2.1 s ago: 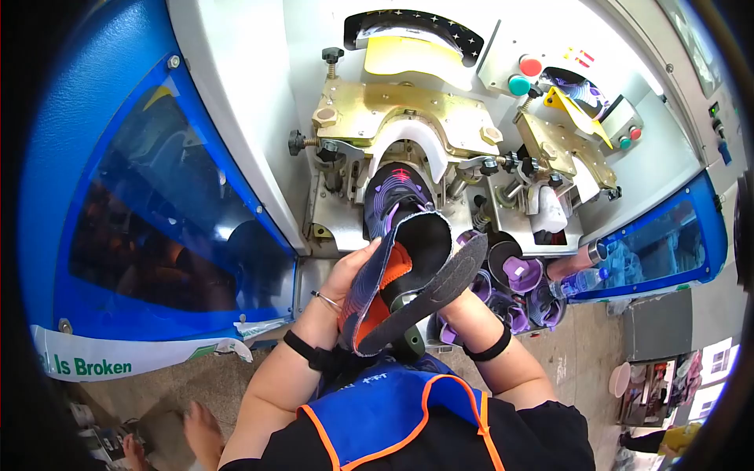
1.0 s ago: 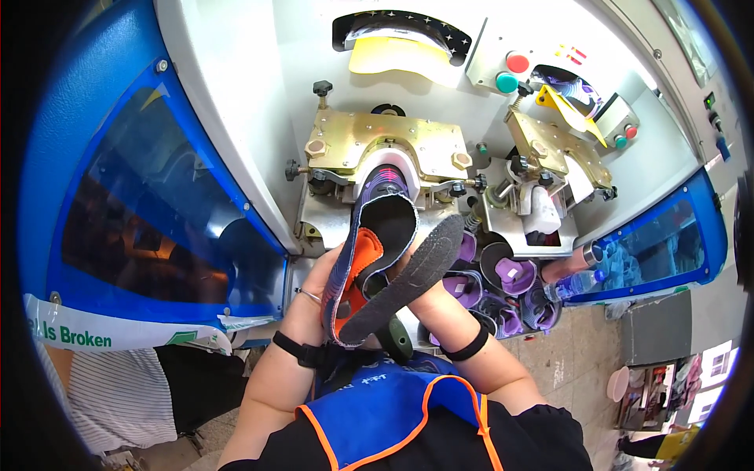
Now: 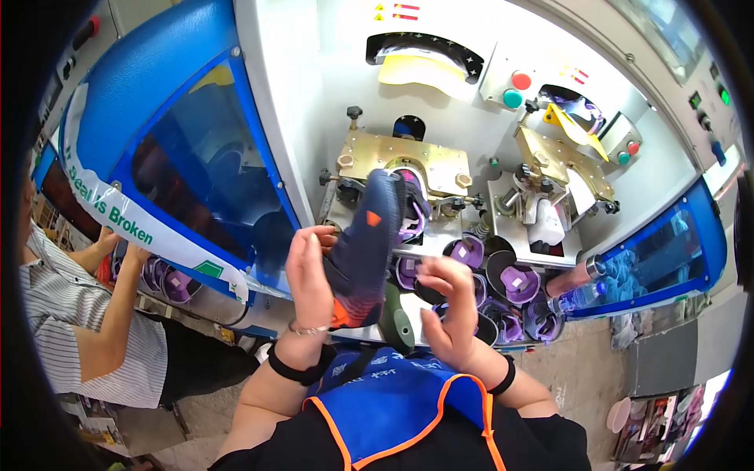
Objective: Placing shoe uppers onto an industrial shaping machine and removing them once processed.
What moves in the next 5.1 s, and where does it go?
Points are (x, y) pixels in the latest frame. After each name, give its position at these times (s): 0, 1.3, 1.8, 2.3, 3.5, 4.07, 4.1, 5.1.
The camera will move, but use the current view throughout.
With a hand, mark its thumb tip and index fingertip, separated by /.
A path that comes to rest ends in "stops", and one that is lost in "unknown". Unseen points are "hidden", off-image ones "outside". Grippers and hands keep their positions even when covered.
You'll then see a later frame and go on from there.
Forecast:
navy and orange shoe upper: (363, 253) (464, 218) (397, 93) (430, 66) (425, 61) stops
purple and black shoe upper: (577, 111) (577, 111) (577, 111) (577, 111) (569, 107) (558, 250) (561, 250) (555, 222)
left hand: (316, 236)/(330, 231) (418, 304)/(440, 231) (409, 148)/(369, 97) (434, 94)/(407, 58) (494, 145)/(491, 98) (537, 271)/(536, 271) (538, 271)/(540, 273) (541, 243)/(542, 248)
right hand: (418, 305)/(437, 264) (505, 149)/(509, 144) (452, 49)/(440, 53) (455, 71)/(458, 72) (588, 107)/(594, 100) (555, 278)/(562, 271) (555, 285)/(560, 279) (546, 232)/(545, 226)

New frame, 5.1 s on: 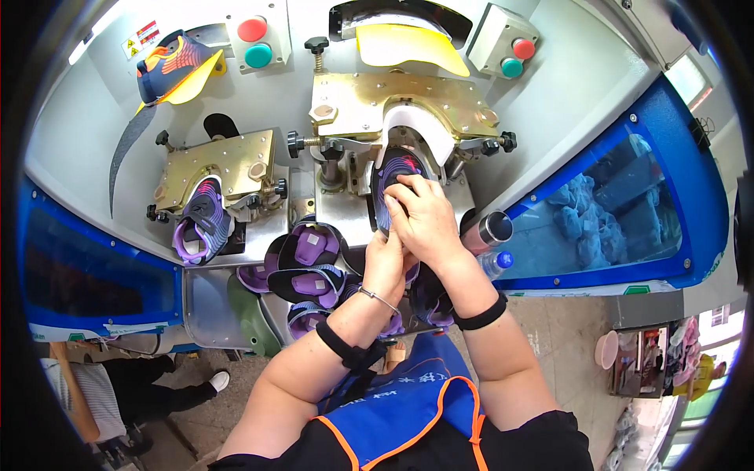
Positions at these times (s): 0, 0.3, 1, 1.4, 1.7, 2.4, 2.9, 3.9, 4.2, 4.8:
purple and black shoe upper: (398, 186) (400, 184) (398, 182) (401, 182) (402, 180) (399, 182) (397, 192) (404, 201) stops
purple and black shoe upper: (390, 258) (390, 258) (390, 258) (390, 258) (390, 258) (390, 258) (390, 258) (447, 142) (433, 39) (413, 22)
left hand: (395, 215)/(407, 218) (393, 215)/(405, 222) (383, 214)/(394, 219) (393, 214)/(402, 223) (396, 214)/(401, 223) (390, 210)/(395, 221) (387, 217)/(395, 222) (351, 343)/(334, 318) (340, 348)/(338, 321) (338, 350)/(337, 321)
right hand: (392, 201)/(393, 192) (392, 201)/(392, 193) (384, 200)/(387, 194) (390, 200)/(391, 191) (393, 201)/(393, 191) (390, 196)/(388, 189) (383, 207)/(383, 195) (491, 249)/(516, 230) (447, 47)/(460, 34) (464, 65)/(470, 69)

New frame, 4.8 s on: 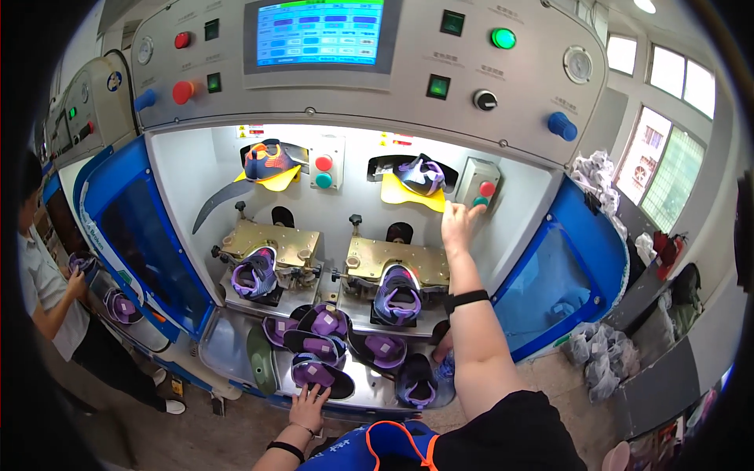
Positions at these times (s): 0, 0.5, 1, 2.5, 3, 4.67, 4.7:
purple and black shoe upper: (379, 350) (379, 350) (379, 349) (358, 359) stops
green plastic shoe last: (262, 359) (262, 359) (262, 359) (258, 354) (240, 350) (226, 357) (226, 355)
left hand: (323, 415)/(329, 390) (323, 412)/(326, 382) (323, 416)/(322, 385) (282, 379)/(257, 363) (244, 377)/(233, 358) (232, 375)/(224, 369) (230, 373)/(227, 370)
right hand: (447, 203)/(453, 206) (367, 409)/(362, 405) (386, 369)/(386, 363) (359, 421)/(356, 392) stops

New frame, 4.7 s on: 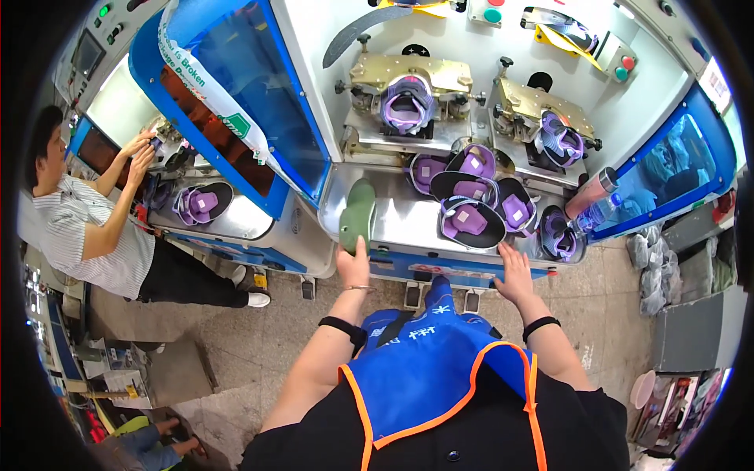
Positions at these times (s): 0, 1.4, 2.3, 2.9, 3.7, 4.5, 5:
navy and orange shoe upper: outside outside outside outside outside (378, 133) (408, 123)
purple and black shoe upper: (408, 106) (431, 227) (532, 220) (569, 228) (556, 215) stops
green plastic shoe last: (357, 214) (370, 189) (353, 187) (343, 191) (345, 182) stops
left hand: (361, 236)/(351, 235) (419, 242)/(420, 235) (364, 216)/(360, 212) (351, 222)/(350, 217) (352, 224)/(351, 211) (381, 247)/(385, 239) (386, 159)/(403, 176)
right hand: (498, 280)/(502, 244) (500, 264)/(497, 247) (528, 267)/(543, 251) (557, 249)/(567, 255) (557, 197)/(564, 197) (407, 201)/(417, 181) (399, 164)/(408, 153)

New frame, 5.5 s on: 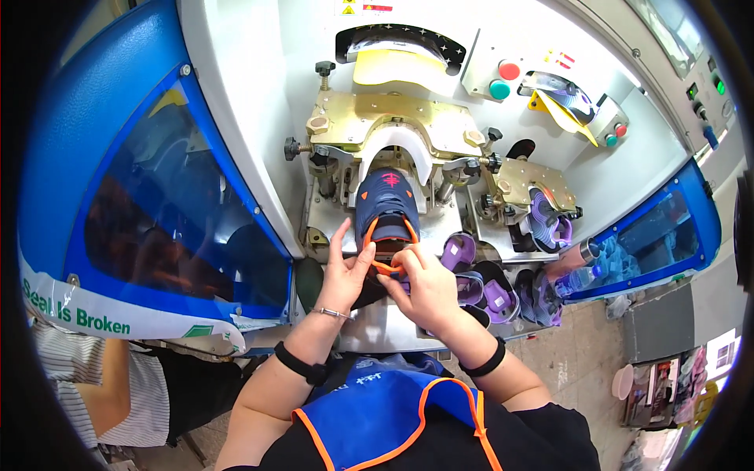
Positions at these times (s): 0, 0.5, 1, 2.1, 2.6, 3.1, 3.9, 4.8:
purple and black shoe upper: (476, 316) (476, 316) (476, 316) (476, 316) (476, 316) (455, 322) (419, 256) (411, 47)
left hand: (371, 245)/(352, 223) (375, 247)/(366, 225) (373, 244)/(363, 221) (365, 248)/(357, 232) (363, 271)/(349, 247) (413, 320)/(410, 331) (387, 254)/(389, 233) (359, 289)/(368, 291)
right hand: (382, 283)/(395, 261) (372, 255)/(375, 220) (370, 252)/(374, 219) (367, 260)/(368, 221) (433, 265)/(440, 240) (454, 308)/(466, 296) (430, 325)/(436, 305) (456, 129)/(470, 120)

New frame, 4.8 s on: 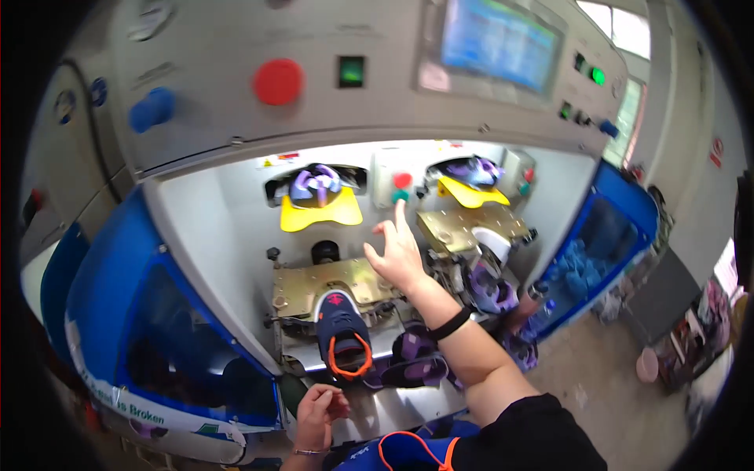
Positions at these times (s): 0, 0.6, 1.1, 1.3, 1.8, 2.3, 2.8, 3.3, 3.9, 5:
purple and black shoe upper: (490, 284) (483, 289) (488, 340) (489, 352) (510, 343) (520, 341) stops
purple and black shoe upper: (474, 172) (474, 172) (474, 172) (474, 172) (474, 172) (474, 172) (482, 195) (483, 295) (473, 282) (470, 281)
left hand: (327, 392)/(336, 392) (423, 392)/(427, 394) (489, 372)/(473, 344) (477, 360)/(474, 354) (476, 361)/(474, 362) (459, 382)/(456, 380) (442, 395)/(442, 395) (486, 322)/(483, 325) (473, 301)/(473, 303) (474, 301)/(471, 312)
right hand: (370, 242)/(379, 230) (489, 316)/(498, 307) (490, 380)/(499, 369) (502, 389)/(511, 376) (521, 353)/(528, 345) (512, 213)/(515, 206) (496, 215)/(499, 212) (500, 319)/(502, 315) (482, 290)/(479, 271) (483, 291)/(479, 272)

